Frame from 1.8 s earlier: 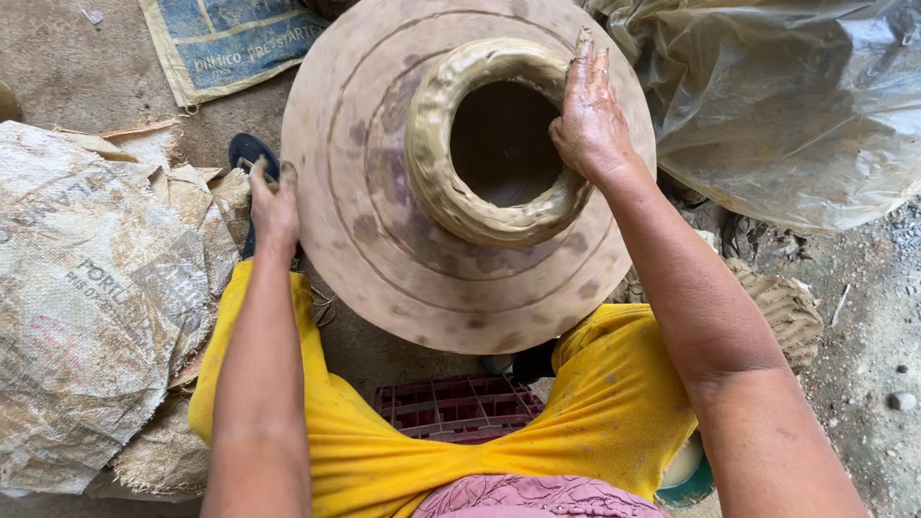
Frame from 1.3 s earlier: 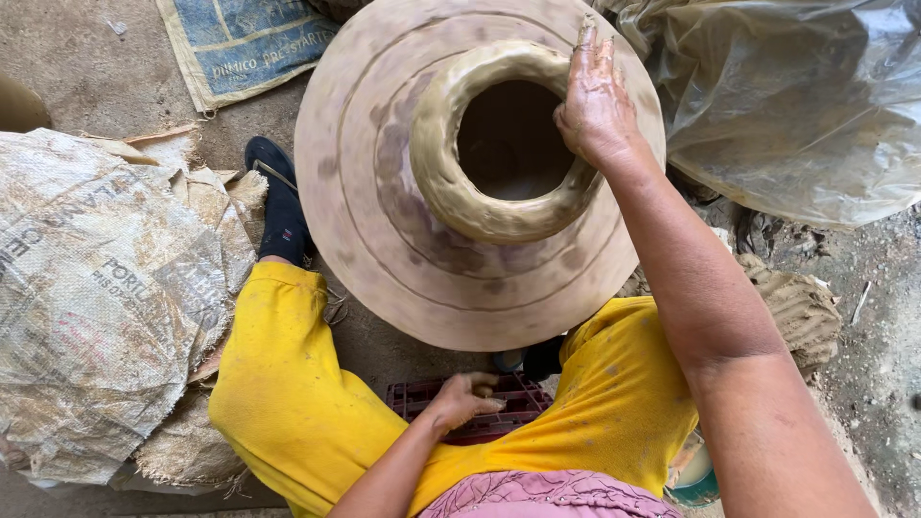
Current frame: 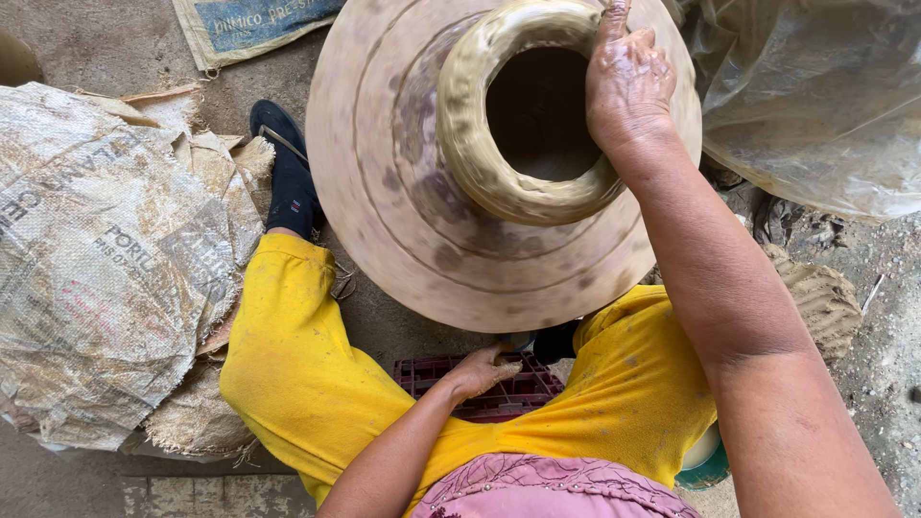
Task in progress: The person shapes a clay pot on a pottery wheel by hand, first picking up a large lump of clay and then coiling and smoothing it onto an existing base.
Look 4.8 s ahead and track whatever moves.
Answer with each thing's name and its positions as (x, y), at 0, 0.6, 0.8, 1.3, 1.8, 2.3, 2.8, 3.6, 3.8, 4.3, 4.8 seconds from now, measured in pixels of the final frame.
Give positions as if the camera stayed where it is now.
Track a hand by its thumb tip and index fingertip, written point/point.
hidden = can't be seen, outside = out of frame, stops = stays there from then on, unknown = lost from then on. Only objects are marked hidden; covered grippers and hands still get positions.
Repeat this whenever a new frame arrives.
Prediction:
left hand: (522, 368)/(511, 346) (526, 380)/(513, 357) (527, 395)/(507, 380) (361, 194)/(302, 187) (311, 173)/(235, 165) (456, 310)/(418, 327) (368, 265)/(349, 286) (523, 365)/(512, 344) stops
right hand: (611, 87)/outside (623, 92)/outside (620, 94)/outside (616, 90)/outside (612, 87)/outside (612, 80)/outside (614, 94)/outside (619, 106)/outside (624, 107)/outside (622, 106)/(616, 20) (621, 96)/(634, 26)

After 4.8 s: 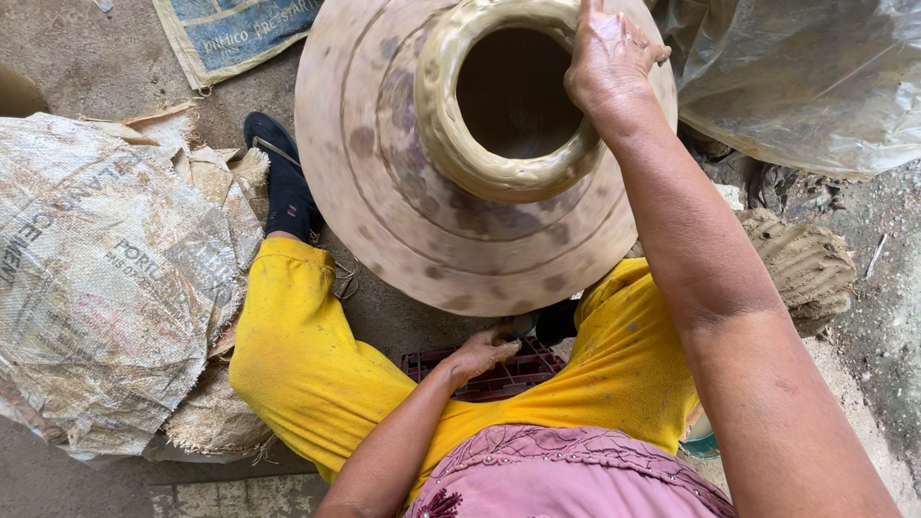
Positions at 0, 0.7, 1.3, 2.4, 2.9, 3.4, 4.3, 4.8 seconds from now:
round pottery wheel: (485, 132) (483, 131) (482, 128) (486, 125) (492, 107) (492, 118) (504, 115) (426, 110)
wet clay pot: (515, 95) (509, 97) (511, 93) (515, 91) (502, 74) (508, 74) (518, 74) (414, 44)
left hand: (521, 346)/(512, 327) (521, 345)/(512, 326) (519, 344)/(510, 328) (507, 363)/(496, 346) (335, 182)/(275, 194) (509, 333)/(509, 320) (510, 323)/(494, 303) (454, 345)/(444, 310)
right hand: (589, 72)/(594, 2) (590, 75)/(594, 6) (586, 80)/outside (578, 88)/outside (548, 76)/outside (547, 74)/outside (559, 63)/(636, 18) (709, 195)/(715, 178)

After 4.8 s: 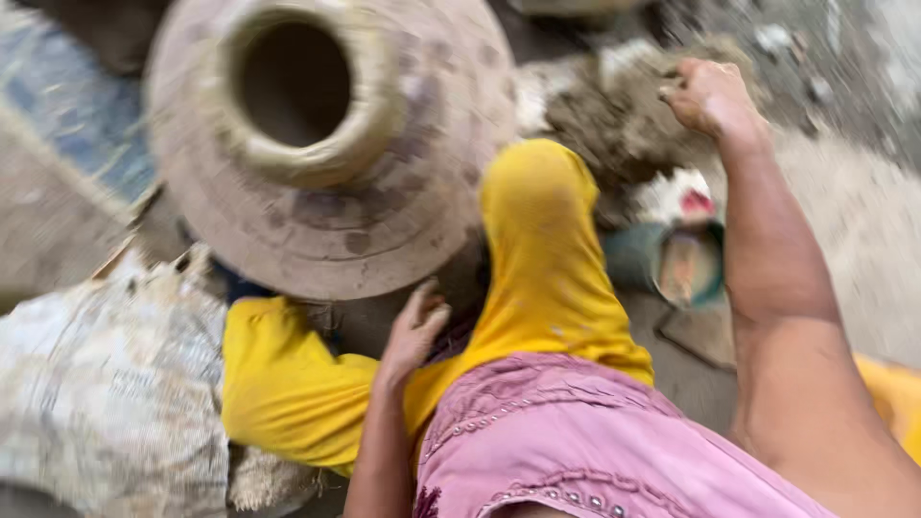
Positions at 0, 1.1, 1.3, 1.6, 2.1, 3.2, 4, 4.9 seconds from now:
round pottery wheel: (331, 137) (331, 137) (331, 137) (338, 116) (356, 116) (388, 101) stops
red cloth: (695, 203) (695, 203) (717, 258) (750, 247) hidden hidden (795, 338) (891, 349)
left hand: (445, 311)/(434, 283) (406, 297)/(401, 269) (401, 290)/(397, 262) (415, 269)/(404, 246) (420, 276)/(408, 253) (543, 244)/(533, 165) (715, 320)/(703, 285) (830, 330)/(834, 322)
right hand: (668, 92)/(674, 74) (676, 271)/(674, 272) (672, 246)/(698, 253) (690, 237)/(687, 223) (658, 274)/(654, 268) (668, 277)/(675, 273) (730, 286)/(754, 287) (691, 293)/(706, 292)

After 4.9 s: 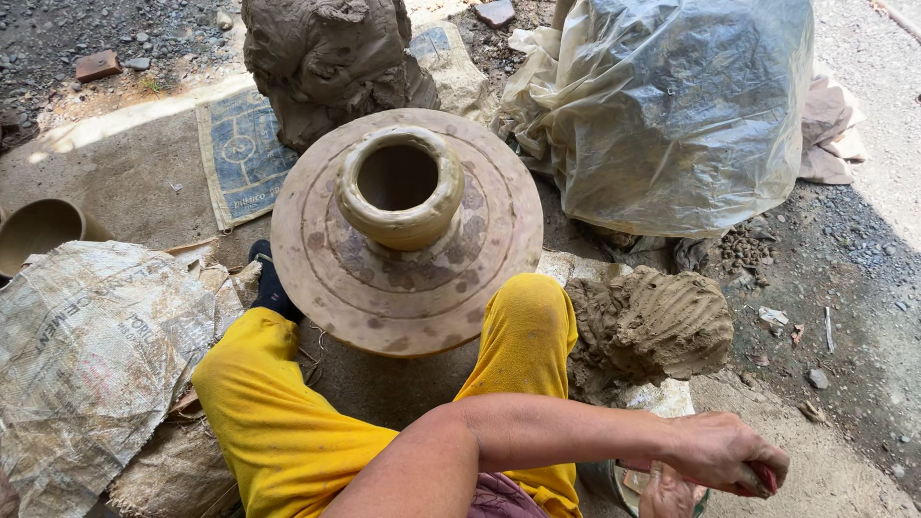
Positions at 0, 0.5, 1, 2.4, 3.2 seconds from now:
round pottery wheel: (407, 233) (407, 233) (407, 233) (426, 243) (429, 244)
red cloth: (764, 476) (752, 459) hidden (417, 186) (427, 181)
left hand: (760, 496)/(764, 489) (862, 458)/(878, 441) (867, 353)/(853, 344) (321, 241)/(267, 226) (349, 296)/(299, 304)
right hand: (645, 453)/(660, 455) (681, 455)/(691, 457) (760, 335)/(764, 325) (404, 171)/(415, 145) (440, 164)/(439, 151)

